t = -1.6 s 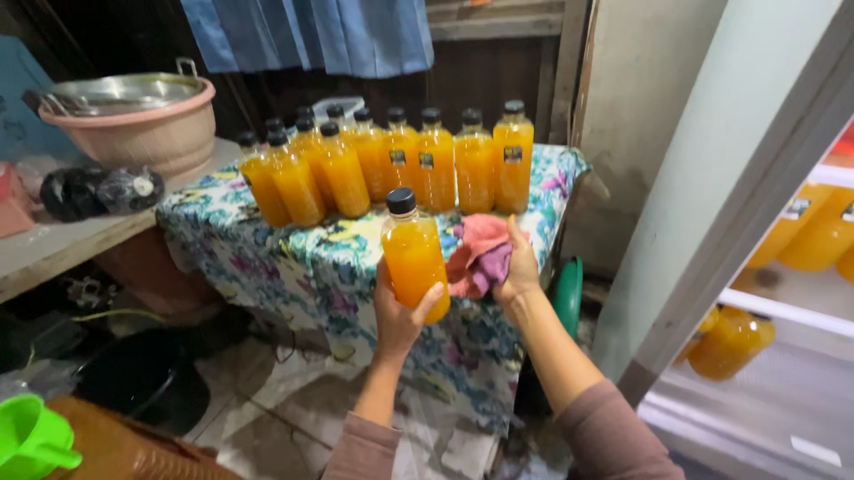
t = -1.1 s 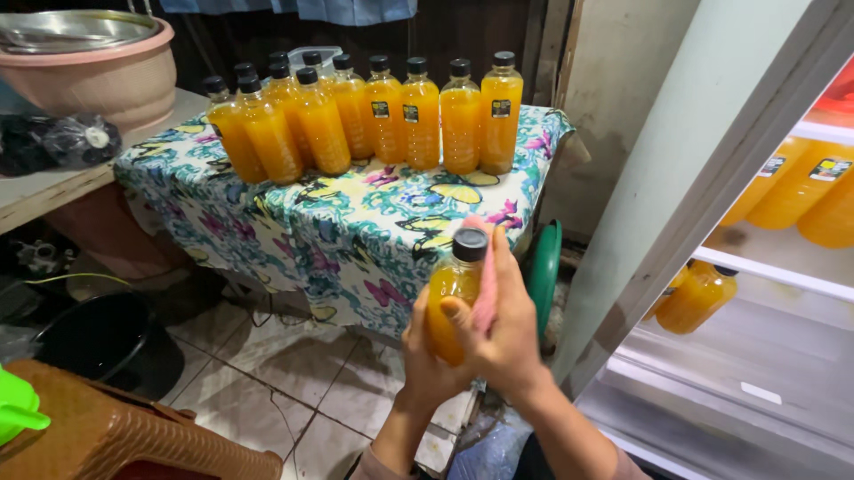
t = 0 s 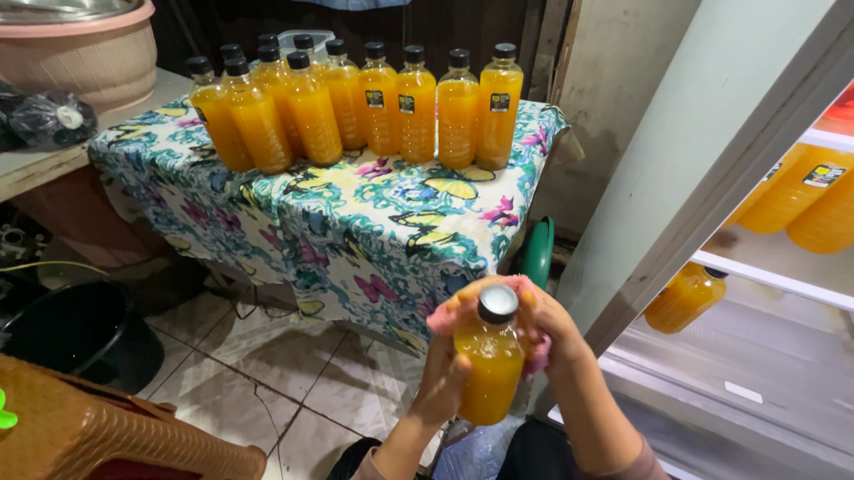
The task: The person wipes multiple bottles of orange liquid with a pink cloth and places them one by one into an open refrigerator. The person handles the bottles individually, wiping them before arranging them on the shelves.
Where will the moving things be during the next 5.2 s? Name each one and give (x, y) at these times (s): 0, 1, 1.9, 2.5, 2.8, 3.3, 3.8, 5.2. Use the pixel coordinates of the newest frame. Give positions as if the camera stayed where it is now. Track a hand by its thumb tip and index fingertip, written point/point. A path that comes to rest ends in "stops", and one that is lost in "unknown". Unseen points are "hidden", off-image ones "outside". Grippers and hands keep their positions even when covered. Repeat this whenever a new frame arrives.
pink cloth: (531, 333) (508, 379) (723, 451) (746, 378) (717, 342) (707, 329) (729, 329) (688, 395)
orange juice bottle with black cap: (490, 363) (466, 335) (713, 400) (751, 348) (743, 309) hidden hidden hidden
left hand: (460, 362)/(474, 309) (461, 348)/(461, 309) (689, 374)/(679, 320) (656, 308)/(668, 304) (651, 306)/(665, 305) (651, 308)/(660, 307) (640, 314)/(650, 311) (643, 331)/(648, 308)
right hand: (529, 293)/(465, 292) (511, 349)/(495, 326) (691, 415)/(725, 374) (727, 344)/(776, 337) (715, 311)/(755, 314) (713, 295)/(712, 295) (706, 275)/(707, 276) (725, 363)/(699, 348)

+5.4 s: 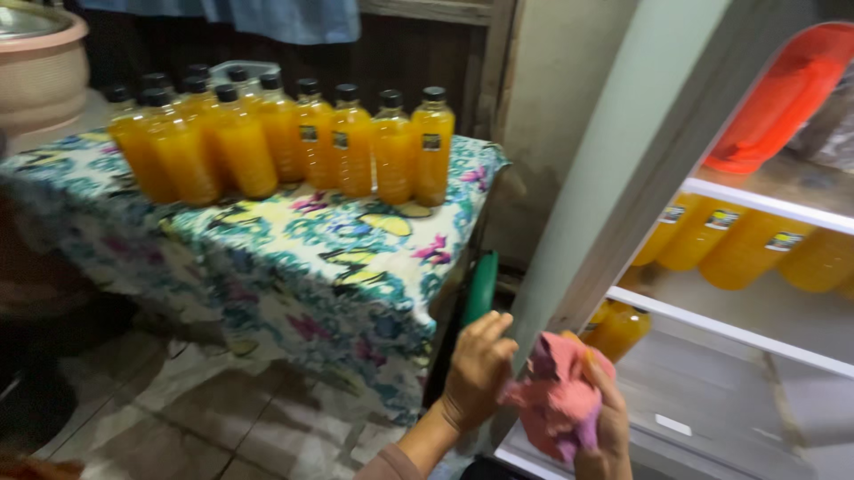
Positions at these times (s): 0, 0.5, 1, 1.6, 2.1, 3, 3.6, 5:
pink cloth: (558, 397) (405, 235) (386, 242) (387, 245) (385, 244) (386, 250) (332, 394) (373, 435)
orange juice bottle with black cap: (246, 147) (246, 147) (246, 147) (258, 144) (277, 157) (291, 342) (330, 374) (344, 397)
left hand: (509, 358)/(509, 344) (333, 272)/(328, 263) (288, 196)/(252, 185) (289, 168)/(243, 165) (305, 186)/(264, 174) (319, 366)/(299, 322) (346, 397)/(334, 353) (382, 427)/(358, 375)
right hand: (591, 355)/(566, 339) (429, 200)/(411, 206) (403, 200)/(386, 209) (404, 204)/(392, 211) (402, 205)/(389, 210) (422, 198)/(391, 201) (307, 362)/(332, 291) (373, 417)/(366, 344)

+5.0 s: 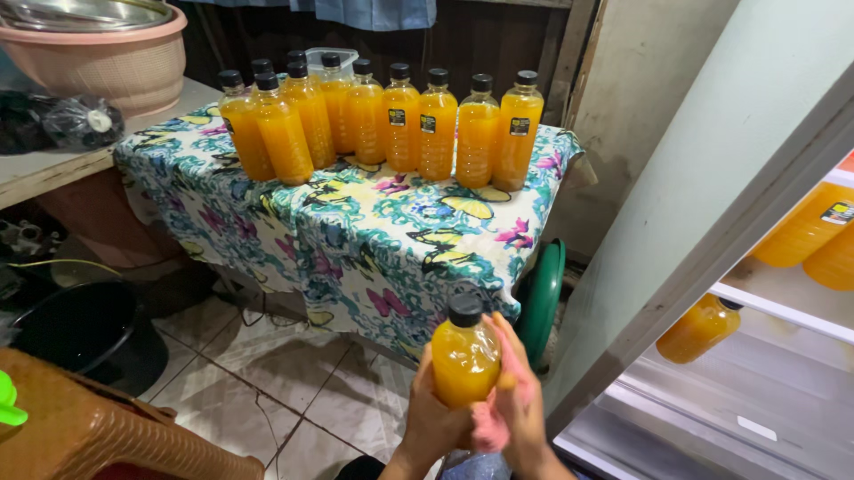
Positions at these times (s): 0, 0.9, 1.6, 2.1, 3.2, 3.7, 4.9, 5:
pink cloth: (504, 397) (493, 365) (485, 408) (480, 426) (744, 462) (740, 401) (713, 358) (725, 360)
orange juice bottle with black cap: (464, 363) (472, 363) (463, 354) (458, 361) (786, 418) (776, 360) hidden hidden
left hand: (494, 395)/(465, 345) (480, 388)/(462, 342) (468, 389)/(433, 321) (486, 378)/(440, 337) (696, 342)/(652, 278) (681, 326)/(662, 286) stops
right hand: (512, 379)/(485, 315) (478, 332)/(471, 307) (497, 356)/(472, 325) (489, 369)/(467, 364) (740, 426)/(774, 414) (735, 365)/(773, 372) (740, 316)/(744, 325) (755, 326)/(754, 336)

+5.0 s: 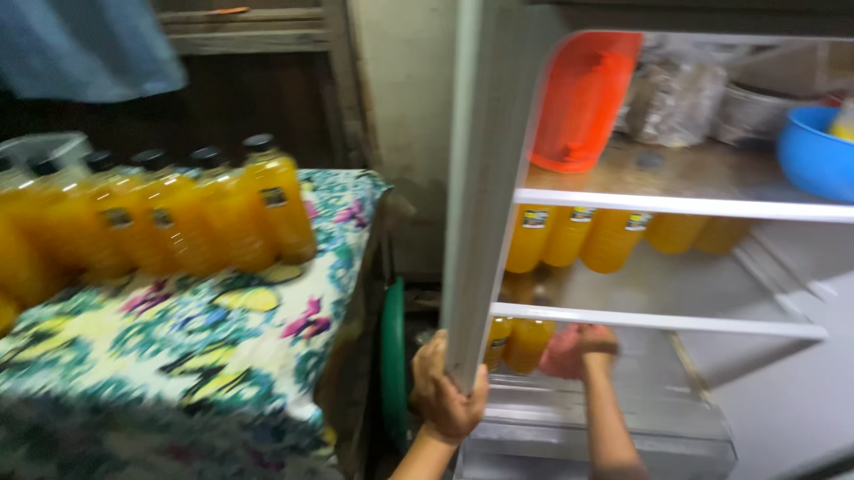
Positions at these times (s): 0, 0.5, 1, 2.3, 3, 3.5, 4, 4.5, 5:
pink cloth: (564, 352) (505, 449) (158, 451) (154, 323) (150, 321) (185, 293) (191, 477) outside outside
orange juice bottle with black cap: outside outside outside outside (5, 283) (14, 426) outside outside outside
left hand: (480, 370)/(444, 342) (466, 391)/(437, 349) (121, 433)/(106, 402) (56, 288)/outside (78, 307)/(8, 309) (113, 439)/(59, 402) outside outside outside
right hand: (577, 313)/(580, 321) (512, 423)/(499, 392) (136, 417)/(143, 362) (149, 294)/(146, 294) (147, 291)/(139, 290) (205, 267)/(184, 257) (229, 451)/(208, 397) outside outside

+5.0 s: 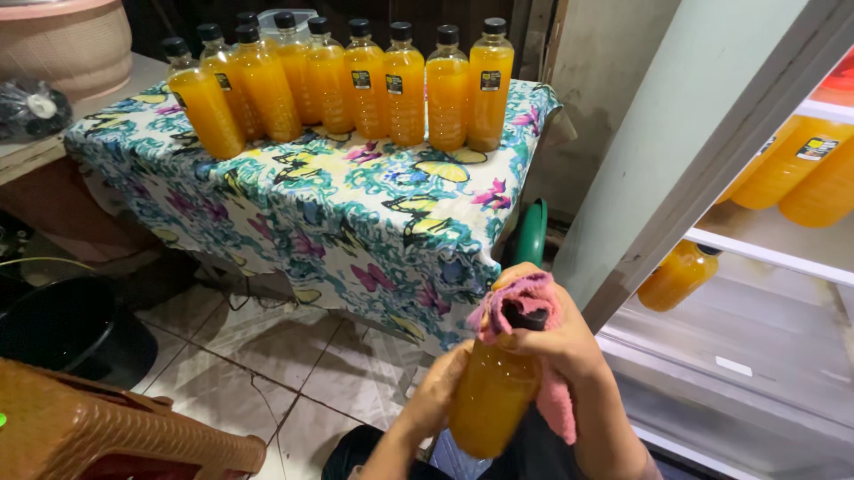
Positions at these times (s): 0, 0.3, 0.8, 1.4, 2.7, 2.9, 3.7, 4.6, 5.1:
pink cloth: (527, 313) (501, 316) (468, 347) (482, 365) (490, 388) (486, 405) (489, 318) (650, 381) (729, 417)
orange juice bottle with black cap: (495, 389) (479, 379) (442, 325) (493, 415) (472, 343) (466, 346) (456, 336) (631, 345) (733, 370)
left hand: (461, 353)/(497, 345) (486, 397)/(484, 340) (442, 351)/(438, 316) (447, 384)/(513, 375) (500, 377)/(456, 303) (500, 373)/(448, 304) (476, 349)/(455, 309) (591, 351)/(591, 310) (698, 373)/(699, 330)
right hand: (498, 343)/(498, 292) (489, 326)/(495, 302) (455, 391)/(478, 323) (542, 402)/(478, 365) (515, 328)/(482, 306) (492, 326)/(465, 312) (478, 373)/(484, 319) (609, 400)/(657, 326) (697, 376)/(760, 346)

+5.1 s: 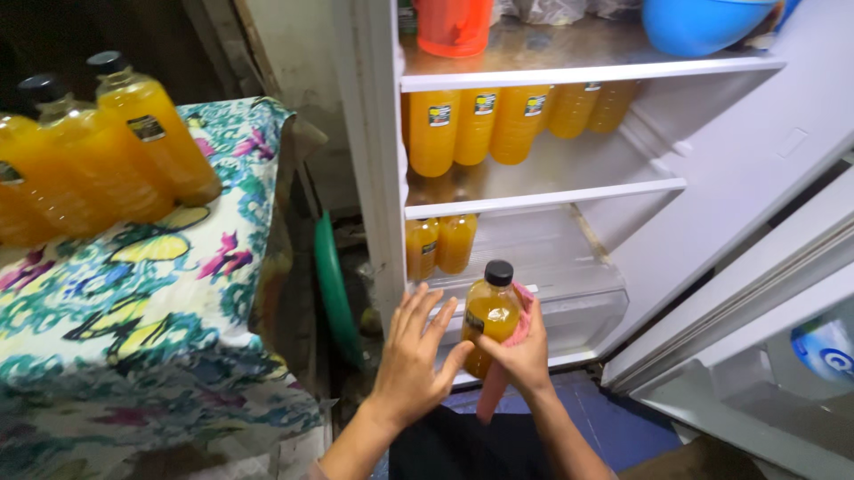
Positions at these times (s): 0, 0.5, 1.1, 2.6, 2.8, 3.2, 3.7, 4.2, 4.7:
pink cloth: (507, 357) (504, 282) (502, 265) (508, 272) (485, 286) (270, 298) (32, 314) (38, 322) (28, 329)
orange juice bottle with black cap: (490, 320) (496, 249) (487, 223) (485, 217) (485, 217) (485, 217) (485, 217) hidden hidden
left hand: (461, 344)/(448, 304) (446, 291)/(436, 283) (446, 288)/(435, 282) (453, 305)/(444, 289) (441, 318)/(441, 299) (221, 357)/(205, 339) outside outside outside
right hand: (474, 335)/(507, 282) (481, 252)/(515, 224) (483, 226)/(501, 211) (501, 267)/(523, 246) (478, 283)/(500, 255) (268, 287)/(268, 248) (19, 250)/(0, 254) (12, 267)/outside (1, 274)/outside

